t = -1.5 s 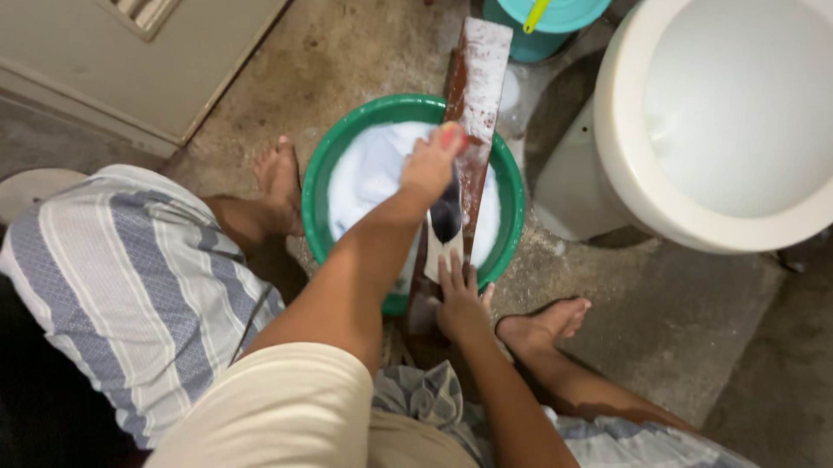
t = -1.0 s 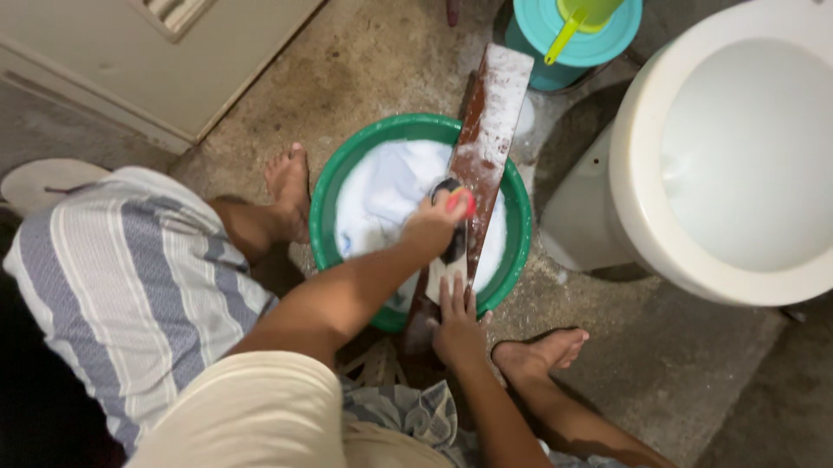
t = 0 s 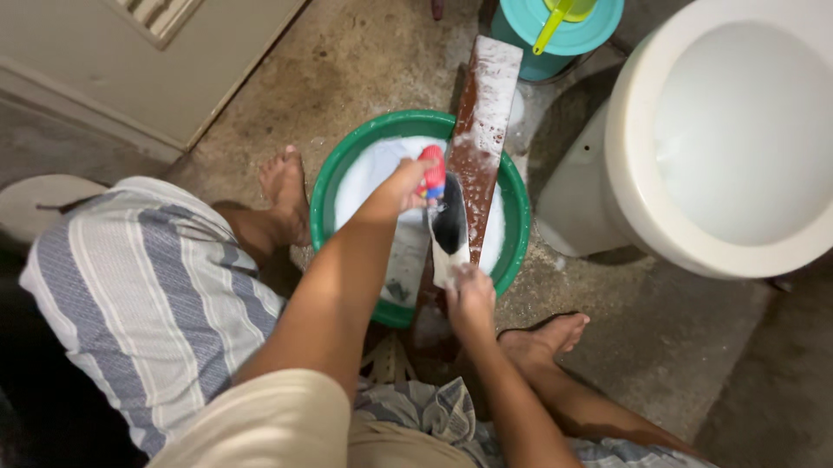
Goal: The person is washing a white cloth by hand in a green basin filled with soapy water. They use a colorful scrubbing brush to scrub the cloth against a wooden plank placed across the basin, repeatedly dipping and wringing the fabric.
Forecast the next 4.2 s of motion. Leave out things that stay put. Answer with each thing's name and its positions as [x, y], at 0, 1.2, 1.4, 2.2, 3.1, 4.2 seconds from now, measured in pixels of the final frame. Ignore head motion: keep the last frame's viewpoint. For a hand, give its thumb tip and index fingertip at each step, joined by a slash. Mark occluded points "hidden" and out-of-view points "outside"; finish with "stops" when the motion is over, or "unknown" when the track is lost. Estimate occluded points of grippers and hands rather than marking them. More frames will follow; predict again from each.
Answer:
red and yellow scrub brush: [432, 174] [458, 178] [440, 240] [440, 231] [442, 185] [468, 183]
white sock with black sole: [449, 231] [443, 272] [447, 246] [448, 240] [442, 267] [447, 251]
left hand: [438, 162]/[426, 160] [455, 206]/[464, 173] [443, 266]/[449, 227] [441, 254]/[444, 220] [446, 214]/[446, 181] [470, 208]/[477, 184]
right hand: [448, 288]/[455, 263] [451, 289]/[459, 239] [448, 283]/[458, 234] [450, 279]/[460, 232] [446, 278]/[461, 233] [446, 279]/[460, 240]

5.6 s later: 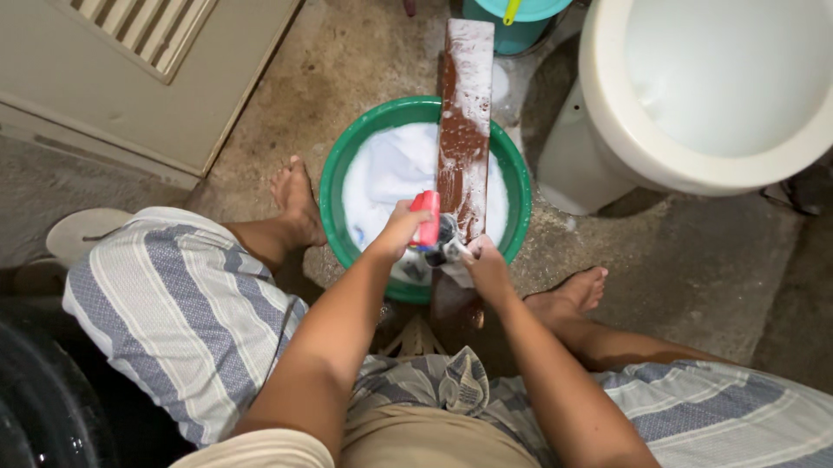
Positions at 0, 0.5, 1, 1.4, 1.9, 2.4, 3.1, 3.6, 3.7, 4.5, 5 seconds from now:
red and yellow scrub brush: [426, 220] [454, 163] [471, 215] [469, 248] [470, 204] [434, 144] [389, 154] [404, 247] [388, 236] [472, 231] [474, 199]
white sock with black sole: [449, 246] [461, 222] [453, 206] [454, 208] [453, 198] [457, 211] [449, 201] [445, 204] [445, 203] [462, 211] [471, 236]
left hand: [430, 216]/[426, 207] [457, 187]/[441, 145] [468, 243]/[477, 208] [465, 256]/[469, 225] [469, 218]/[470, 188] [442, 167]/[445, 143] [400, 171]/[377, 145] [398, 256]/[408, 236] [386, 251]/[392, 226] [466, 247]/[461, 216] [467, 224]/[470, 186]
right hand: [465, 256]/[472, 252] [472, 249]/[479, 234] [449, 302]/[465, 259] [448, 300]/[455, 259] [448, 301]/[460, 253] [447, 302]/[465, 252] [446, 288]/[462, 250] [454, 229]/[449, 208] [454, 226]/[451, 210] [469, 263]/[472, 239] [457, 289]/[469, 249]

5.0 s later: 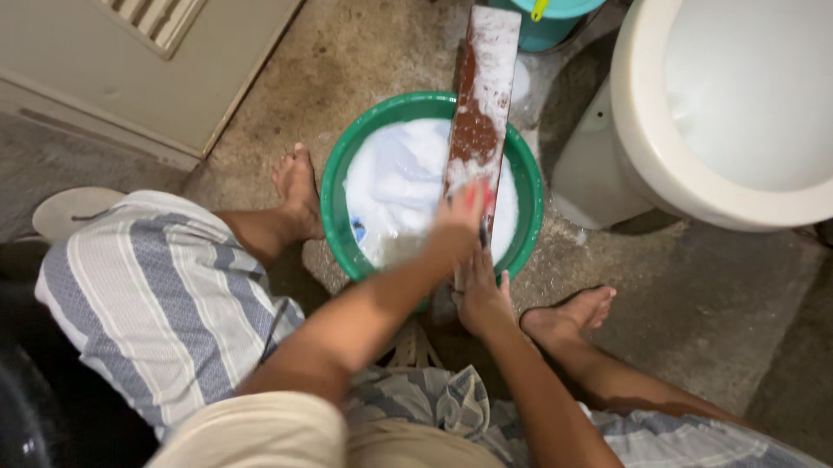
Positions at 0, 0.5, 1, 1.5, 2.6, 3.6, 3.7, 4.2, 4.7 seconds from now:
red and yellow scrub brush: [478, 199] [468, 155] [480, 151] [488, 166] [477, 209] [403, 235] [390, 226] [407, 194] [468, 216]
white sock with black sole: [471, 238] [467, 233] [469, 232] [470, 236] [462, 213] [461, 209] [457, 205] [475, 160] [478, 231]
left hand: [469, 224]/[475, 185] [464, 186]/[471, 154] [476, 175]/[485, 143] [477, 186]/[487, 158] [464, 237]/[476, 205] [401, 239]/[409, 221] [398, 230]/[400, 219] [405, 191]/[403, 172] [464, 243]/[455, 202]
right hand: [452, 292]/[468, 250] [457, 293]/[464, 252] [458, 297]/[467, 251] [458, 295]/[467, 252] [453, 301]/[463, 261] [469, 259]/[474, 248] [479, 235]/[484, 237] [503, 176]/[499, 173] [468, 273]/[479, 269]

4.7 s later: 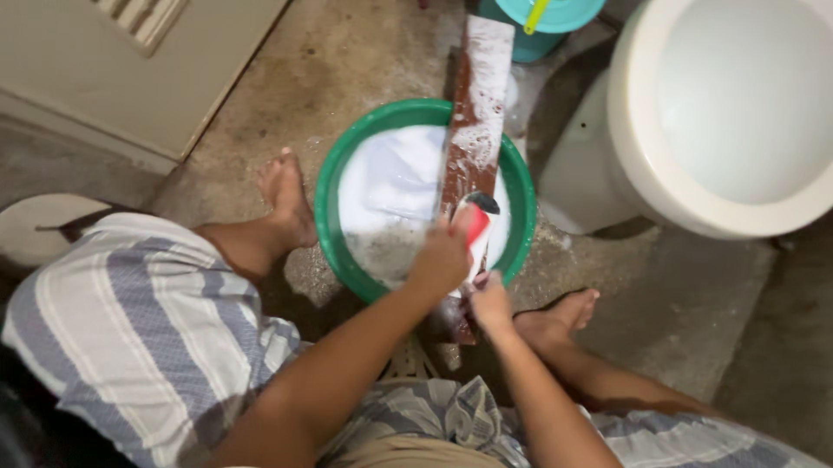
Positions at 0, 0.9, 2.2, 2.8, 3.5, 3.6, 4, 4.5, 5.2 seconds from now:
red and yellow scrub brush: [471, 226] [462, 240] [478, 215] [473, 233] [489, 191] [490, 177] [455, 241] [445, 263] [388, 209]
white sock with black sole: [478, 241] [466, 229] [460, 242] [459, 238] [453, 263] [458, 261] [465, 230] [462, 235] [462, 250]
left hand: [467, 253]/[459, 213] [460, 269]/[464, 225] [473, 241]/[487, 210] [470, 254]/[487, 229] [487, 225]/[500, 191] [487, 206]/[499, 179] [452, 267]/[464, 236] [446, 283]/[456, 251] [401, 229]/[387, 201]
right hand: [469, 282]/[479, 278] [463, 280]/[480, 226] [462, 276]/[478, 244] [460, 278]/[470, 251] [459, 281]/[472, 251] [458, 282]/[472, 251] [460, 277]/[474, 246] [461, 279]/[473, 249] [477, 258]/[484, 237]

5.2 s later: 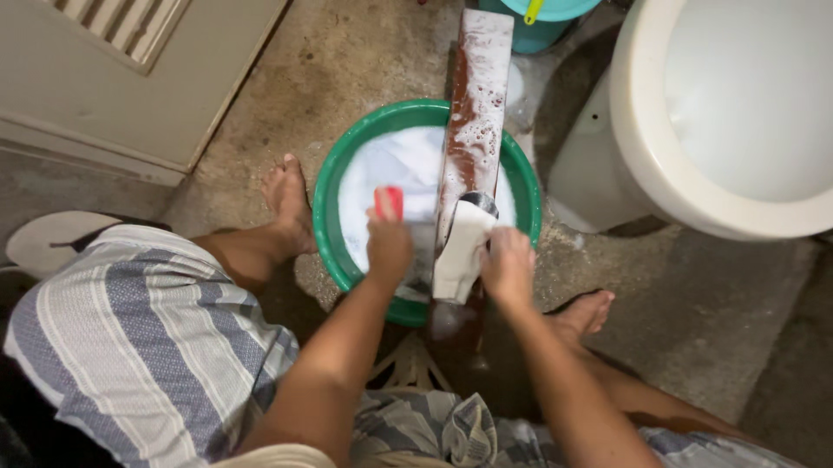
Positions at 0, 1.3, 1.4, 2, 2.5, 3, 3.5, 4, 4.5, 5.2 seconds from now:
red and yellow scrub brush: [388, 207] [402, 236] [410, 227] [475, 242] [460, 252] [473, 222] [477, 152] [464, 222] [455, 251] [464, 218]
white sock with black sole: [463, 247] [472, 186] [480, 203] [475, 224] [469, 220] [463, 226] [465, 237] [469, 221] [464, 227] [470, 231]
left hand: [403, 226]/[387, 199] [407, 236]/[411, 214] [419, 229]/[415, 202] [470, 263]/[484, 230] [465, 268]/[474, 234] [476, 247]/[486, 210] [474, 168]/[469, 134] [463, 243]/[468, 206] [459, 259]/[454, 243] [467, 229]/[462, 213]
right hand: [479, 255]/[486, 232] [493, 204]/[508, 188] [491, 233]/[509, 216] [471, 284]/[494, 239] [464, 281]/[479, 237] [460, 285]/[477, 239] [462, 279]/[484, 236] [466, 250]/[485, 205] [463, 246]/[485, 208] [459, 256]/[485, 207]

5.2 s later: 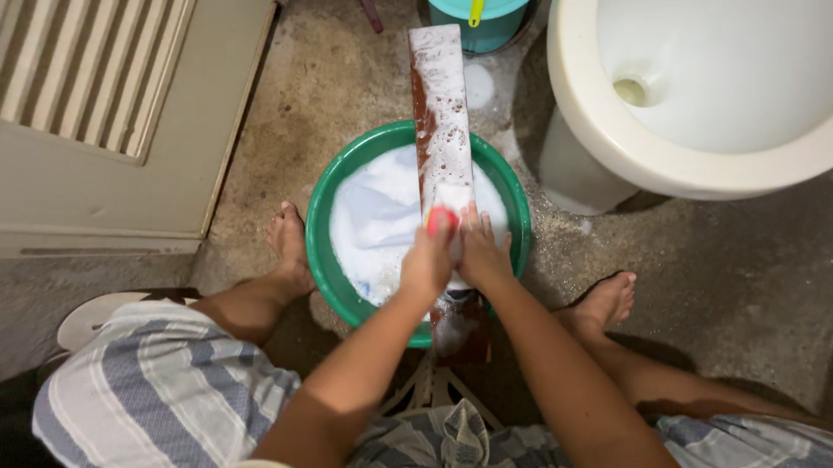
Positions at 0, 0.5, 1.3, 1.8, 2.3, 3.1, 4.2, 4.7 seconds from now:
red and yellow scrub brush: [441, 224] [427, 259] [452, 246] [471, 175] [461, 157] [474, 214] [462, 166] [396, 249]
white sock with black sole: [454, 234] [451, 247] [452, 228] [453, 251] [456, 257] [459, 231] [463, 260] [454, 264]
left hand: [445, 233]/[440, 218] [429, 284]/[434, 244] [460, 254]/[456, 235] [469, 208]/[480, 182] [468, 183]/[477, 161] [475, 234]/[485, 208] [470, 194]/[478, 170] [403, 270]/[397, 252]
right hand: [449, 261]/[465, 208] [453, 270]/[465, 210] [454, 284]/[468, 245] [454, 286]/[469, 246] [453, 289]/[467, 244] [461, 286]/[469, 249] [466, 298]/[475, 247] [471, 274]/[476, 249]

